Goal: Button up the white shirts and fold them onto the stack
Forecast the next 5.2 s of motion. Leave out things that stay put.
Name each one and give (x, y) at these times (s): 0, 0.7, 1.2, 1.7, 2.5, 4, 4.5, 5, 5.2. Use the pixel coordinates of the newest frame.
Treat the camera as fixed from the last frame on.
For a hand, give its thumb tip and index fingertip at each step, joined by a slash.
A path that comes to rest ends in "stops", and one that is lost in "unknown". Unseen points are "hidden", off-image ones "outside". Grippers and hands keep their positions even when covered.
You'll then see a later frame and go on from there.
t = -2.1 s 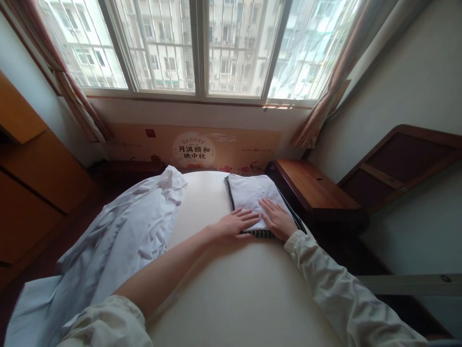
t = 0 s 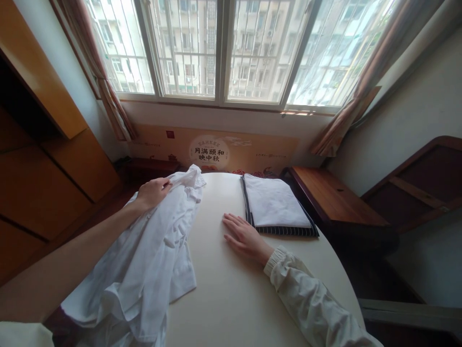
white button-up shirt: (155, 241) (155, 245) (158, 236) (169, 227) (188, 243) (205, 235) (215, 217) (222, 219) (224, 222)
left hand: (172, 185)/(168, 188) (208, 191)/(202, 199) (203, 196)/(199, 188) (185, 207)/(176, 206) (237, 201)/(232, 195) (233, 188)/(229, 191) (200, 180)/(195, 183) (206, 225)/(206, 216) (206, 249)/(212, 227)
right hand: (226, 237)/(220, 221) (220, 185)/(215, 193) (217, 184)/(218, 185) (258, 161)/(258, 167) (243, 168)/(227, 174) (235, 189)/(234, 187) (257, 172)/(259, 172) unknown

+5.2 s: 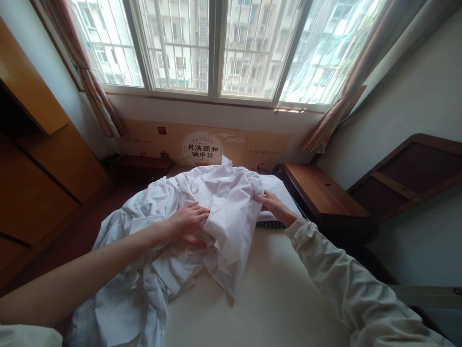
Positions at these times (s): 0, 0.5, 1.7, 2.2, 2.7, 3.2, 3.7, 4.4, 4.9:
white button-up shirt: (222, 220) (223, 211) (243, 224) (240, 233) (241, 235) (242, 234) (243, 233) (236, 238) (226, 238)
left hand: (206, 247)/(211, 225) (202, 214)/(201, 218) (198, 220)/(203, 222) (208, 226)/(218, 214) (254, 200)/(246, 206) (243, 201)/(240, 203) (242, 204)/(240, 205) (228, 203)/(219, 197) (223, 204)/(219, 206)
right hand: (251, 198)/(254, 195) (254, 183)/(251, 190) unknown

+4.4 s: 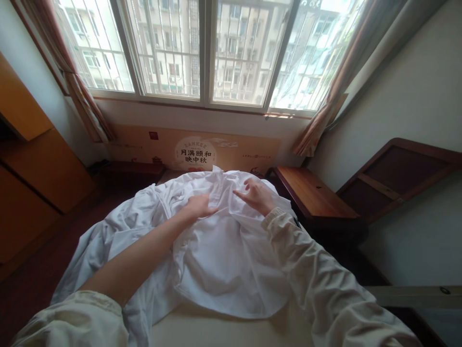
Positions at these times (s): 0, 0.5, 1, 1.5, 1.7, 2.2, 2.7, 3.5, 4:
white button-up shirt: (227, 246) (217, 247) (217, 240) stops
left hand: (219, 209)/(210, 204) (214, 211)/(210, 213) (218, 180)/(222, 171) (217, 180)/(220, 179) (218, 180)/(221, 178) (220, 182)/(221, 183) (213, 182)/(217, 182) (220, 181)/(221, 181) (221, 181)/(221, 182)
right hand: (236, 191)/(244, 186) (227, 182)/(231, 187) (228, 184)/(232, 188) (232, 178)/(227, 175) (229, 180)/(220, 174) (226, 182)/(223, 182) (225, 178)/(224, 181) stops

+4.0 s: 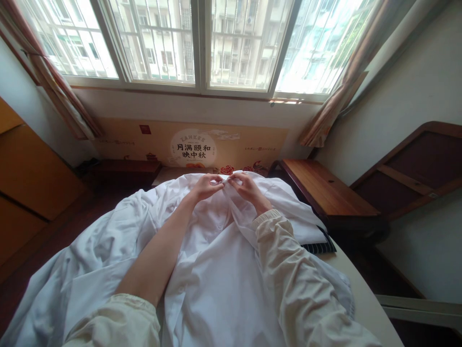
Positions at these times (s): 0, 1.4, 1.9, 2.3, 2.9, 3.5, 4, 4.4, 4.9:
right hand: (228, 180)/(227, 182) (231, 190)/(226, 188) (235, 184)/(236, 182) (234, 180)/(235, 182) (227, 187)/(225, 188) (224, 187)/(225, 182) (221, 185)/(222, 182) stops

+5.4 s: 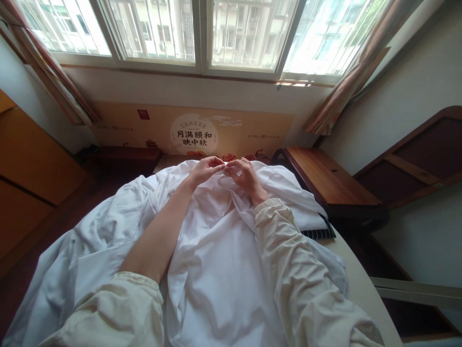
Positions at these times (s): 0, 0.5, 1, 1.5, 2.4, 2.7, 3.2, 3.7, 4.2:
left hand: (227, 167)/(225, 166) (226, 168)/(224, 167) (227, 172)/(225, 168) (226, 171)/(224, 168) (228, 169)/(226, 166) (229, 170)/(226, 166) (220, 159)/(216, 155) (214, 166)/(219, 168) (228, 181)/(222, 181)
right hand: (226, 169)/(226, 168) (225, 170)/(225, 170) (226, 169)/(225, 170) (227, 169)/(224, 170) (229, 166)/(228, 165) (229, 167)/(229, 166) (234, 162)/(234, 159) (227, 182)/(231, 182) (235, 177)/(234, 178)

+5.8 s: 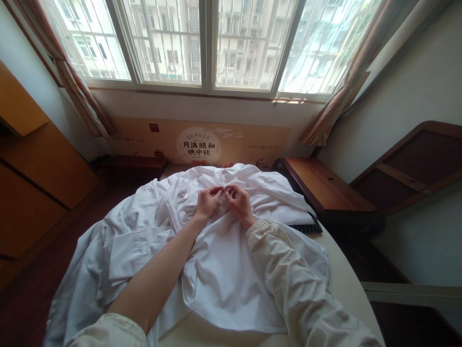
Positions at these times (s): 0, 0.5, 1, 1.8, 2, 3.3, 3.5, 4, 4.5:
left hand: (223, 190)/(224, 189) (224, 189)/(224, 189) (224, 189)/(224, 189) (224, 190)/(225, 190) (224, 190)/(224, 189) (224, 191)/(224, 190) (225, 191)/(226, 191) (224, 188)/(225, 188) (227, 200)/(223, 198)
right hand: (225, 191)/(224, 190) (227, 191)/(223, 190) (225, 190)/(226, 190) (227, 189)/(224, 189) (227, 190)/(224, 189) (228, 192)/(225, 192) (227, 192)/(225, 193) (229, 188)/(226, 189) (233, 203)/(234, 203)

